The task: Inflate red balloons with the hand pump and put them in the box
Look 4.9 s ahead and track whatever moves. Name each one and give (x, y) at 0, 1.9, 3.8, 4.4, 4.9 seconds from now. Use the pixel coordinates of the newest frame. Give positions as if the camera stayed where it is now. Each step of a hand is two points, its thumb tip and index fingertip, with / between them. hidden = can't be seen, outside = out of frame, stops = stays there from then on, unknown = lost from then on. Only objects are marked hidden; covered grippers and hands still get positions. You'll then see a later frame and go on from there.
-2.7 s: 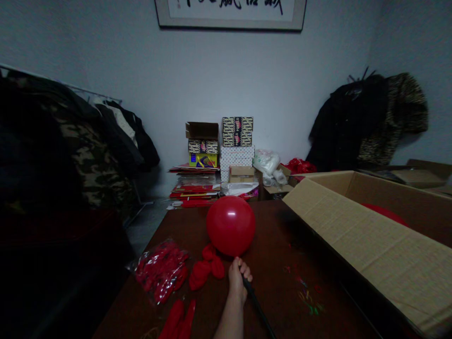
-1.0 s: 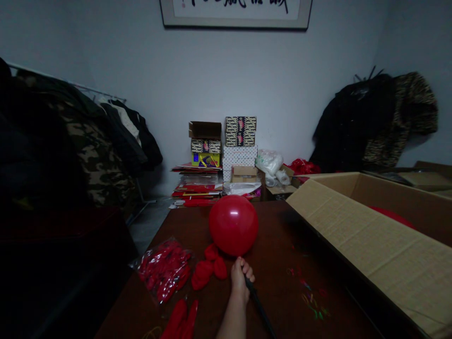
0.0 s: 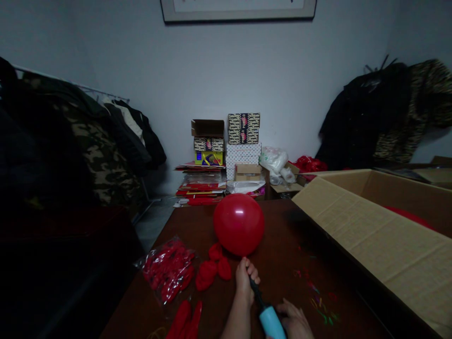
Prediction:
right hand: (275, 334)/(273, 326) (270, 336)/(271, 323) (272, 334)/(271, 316) (278, 335)/(276, 320) (289, 311)/(288, 302)

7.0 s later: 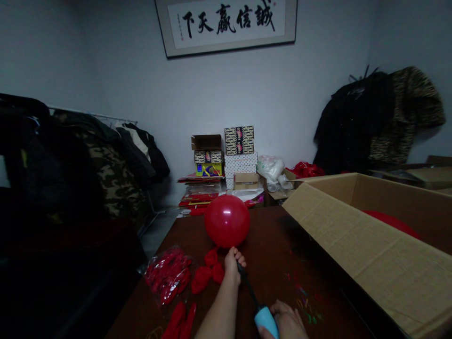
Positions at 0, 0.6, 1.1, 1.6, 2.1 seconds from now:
blue and black hand pump: (261, 315) (255, 305) (271, 326) (267, 318) (252, 303)
right hand: (263, 324)/(266, 315) (252, 298)/(259, 296) unknown

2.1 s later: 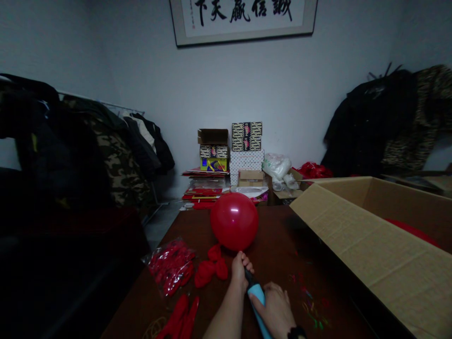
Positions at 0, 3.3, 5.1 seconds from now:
blue and black hand pump: (258, 302) (260, 321) (256, 313)
right hand: (256, 293)/(262, 291) (261, 329)/(266, 322) (253, 309)/(259, 299)

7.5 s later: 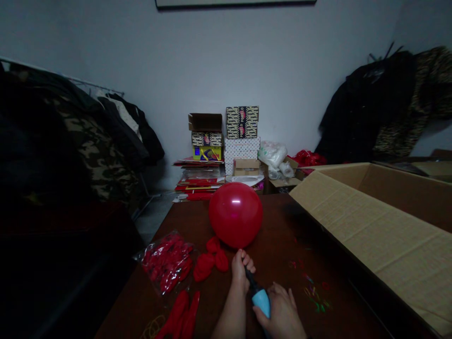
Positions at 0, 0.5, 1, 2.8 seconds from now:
blue and black hand pump: (261, 300) (263, 307) (266, 315) (262, 309)

